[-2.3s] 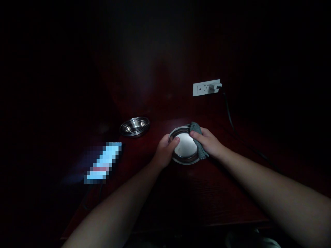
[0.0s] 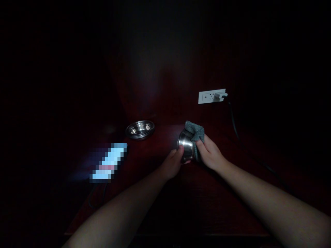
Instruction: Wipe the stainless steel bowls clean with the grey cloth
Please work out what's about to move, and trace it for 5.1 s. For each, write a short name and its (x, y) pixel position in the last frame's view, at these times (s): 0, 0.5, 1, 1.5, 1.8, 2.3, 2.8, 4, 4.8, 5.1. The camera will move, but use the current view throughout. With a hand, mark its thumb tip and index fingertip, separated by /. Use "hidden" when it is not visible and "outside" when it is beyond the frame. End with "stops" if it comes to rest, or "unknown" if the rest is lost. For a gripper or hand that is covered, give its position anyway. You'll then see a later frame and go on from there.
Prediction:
small stainless steel bowl: (187, 145) (183, 146) (178, 142) (183, 142) (187, 142) (191, 140) (189, 140) (188, 140) (182, 138) (183, 139)
grey cloth: (195, 135) (182, 138) (178, 138) (187, 138) (191, 137) (195, 137) (199, 146) (193, 135) (190, 140) (190, 138)
left hand: (182, 143)/(193, 151) (177, 142)/(189, 141) (168, 138)/(183, 133) (178, 144)/(190, 142) (190, 156)/(201, 158) (193, 156)/(204, 152) (194, 155)/(202, 144) (188, 150)/(198, 145) (181, 143)/(189, 140) (183, 145)/(192, 142)
right hand: (196, 139)/(189, 132) (187, 152)/(180, 133) (186, 155)/(177, 136) (188, 148)/(187, 128) (189, 145)/(188, 129) (196, 138)/(191, 130) (198, 133)/(186, 140) (193, 145)/(190, 126) (190, 149)/(182, 135) (191, 145)/(184, 134)

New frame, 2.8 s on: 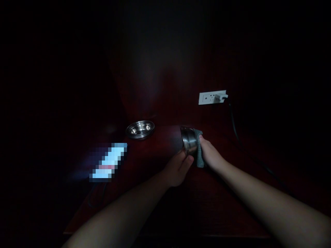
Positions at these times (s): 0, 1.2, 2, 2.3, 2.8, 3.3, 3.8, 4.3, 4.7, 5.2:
small stainless steel bowl: (189, 141) (188, 141) (182, 139) (184, 140) (182, 139) (185, 140) (182, 139) (186, 139) (181, 137) (183, 138)
grey cloth: (199, 147) (194, 137) (190, 141) (191, 139) (190, 143) (192, 142) (190, 144) (194, 140) (190, 143) (191, 143)
left hand: (194, 156)/(203, 145) (188, 151)/(198, 146) (181, 144)/(189, 141) (184, 146)/(192, 143) (182, 145)/(189, 141) (185, 147)/(194, 143) (184, 145)/(191, 141) (189, 150)/(196, 148) (184, 144)/(190, 140) (185, 146)/(192, 140)
right hand: (199, 135)/(187, 141) (194, 146)/(191, 127) (191, 150)/(183, 136) (191, 147)/(185, 135) (190, 148)/(182, 141) (191, 145)/(185, 139) (190, 148)/(184, 140) (193, 144)/(190, 129) (190, 149)/(185, 136) (191, 147)/(185, 139)

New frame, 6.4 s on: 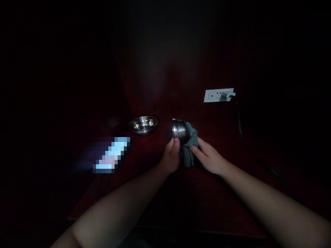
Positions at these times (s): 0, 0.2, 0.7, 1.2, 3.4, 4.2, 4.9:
small stainless steel bowl: (179, 132) (182, 132) (185, 135) (180, 133) (195, 138) (200, 125) (202, 125)
grey cloth: (190, 143) (192, 140) (194, 137) (190, 142) (216, 136) (226, 132) (217, 134)
left hand: (177, 136)/(186, 135) (178, 137)/(189, 137) (181, 138)/(192, 140) (176, 135)/(187, 135) (195, 145)/(195, 145) (204, 131)/(203, 131) (186, 137)/(188, 127)
right hand: (190, 146)/(184, 142) (192, 143)/(187, 136) (193, 145)/(188, 131) (190, 147)/(184, 136) (223, 129)/(219, 133) (249, 123)/(232, 121) (229, 122)/(220, 123)

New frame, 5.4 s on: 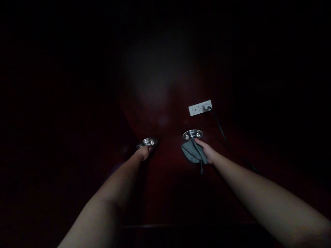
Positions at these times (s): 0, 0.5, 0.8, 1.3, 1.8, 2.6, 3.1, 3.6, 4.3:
grey cloth: (193, 152) (194, 153) (194, 153) (194, 153) (195, 152) (198, 152) (199, 145) (180, 153) (181, 156)
wide stainless steel bowl: (147, 144) (148, 144) (148, 144) (147, 144) (171, 147) (182, 148) (181, 152) (187, 158) (186, 157)
left hand: (152, 151)/(150, 148) (150, 150)/(149, 147) (150, 149)/(148, 147) (143, 145)/(145, 144) (163, 160)/(168, 159) (166, 149)/(176, 146) (175, 156)/(175, 152) (179, 161)/(180, 151) (174, 151)/(179, 149)
right hand: (194, 140)/(187, 143) (194, 140)/(188, 143) (194, 141)/(189, 144) (195, 139)/(189, 143) (194, 139)/(189, 143) (191, 143)/(191, 141) (196, 139)/(198, 138) (182, 157)/(179, 151) (178, 164)/(174, 164)

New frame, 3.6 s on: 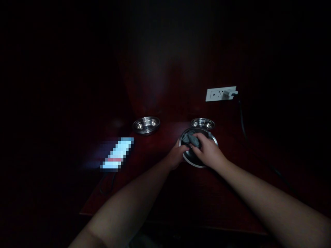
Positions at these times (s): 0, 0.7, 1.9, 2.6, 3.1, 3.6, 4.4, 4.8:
grey cloth: (191, 141) (194, 145) (195, 152) (194, 153) (194, 154) (194, 151) (193, 139) (208, 129)
wide stainless steel bowl: (198, 147) (197, 146) (197, 146) (197, 146) (197, 146) (197, 146) (184, 136) (183, 136)
left hand: (190, 149)/(190, 138) (185, 137)/(190, 135) (185, 137)/(189, 135) (188, 139)/(189, 135) (188, 139)/(189, 135) (188, 140)/(188, 135) (175, 136)/(174, 132) (175, 136)/(173, 132)
right hand: (193, 145)/(190, 138) (190, 154)/(183, 152) (195, 158)/(194, 161) (193, 155)/(192, 158) (192, 156)/(190, 157) (193, 157)/(190, 157) (202, 147)/(195, 140) (211, 131)/(216, 136)

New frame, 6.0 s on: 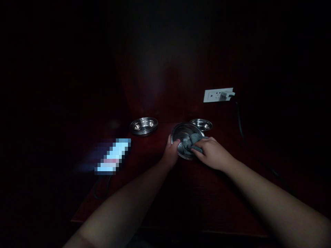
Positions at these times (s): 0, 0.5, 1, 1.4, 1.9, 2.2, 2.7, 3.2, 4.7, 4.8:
grey cloth: (192, 143) (192, 152) (195, 153) (194, 149) (194, 146) (196, 147) (198, 159) (200, 165) stops
wide stainless steel bowl: (187, 141) (191, 143) (197, 149) (199, 153) stops
left hand: (180, 139)/(179, 133) (178, 135)/(183, 133) (182, 139)/(189, 137) (191, 156)/(192, 141) (189, 157)/(191, 141) (189, 157)/(191, 140) (192, 156)/(192, 139) (193, 149)/(192, 141) stops
right hand: (192, 150)/(195, 153) (191, 161)/(185, 161) (190, 158)/(182, 154) (192, 151)/(185, 146) (196, 148)/(191, 144) (201, 148)/(195, 147) (202, 161)/(194, 161) (199, 166)/(195, 165) stops

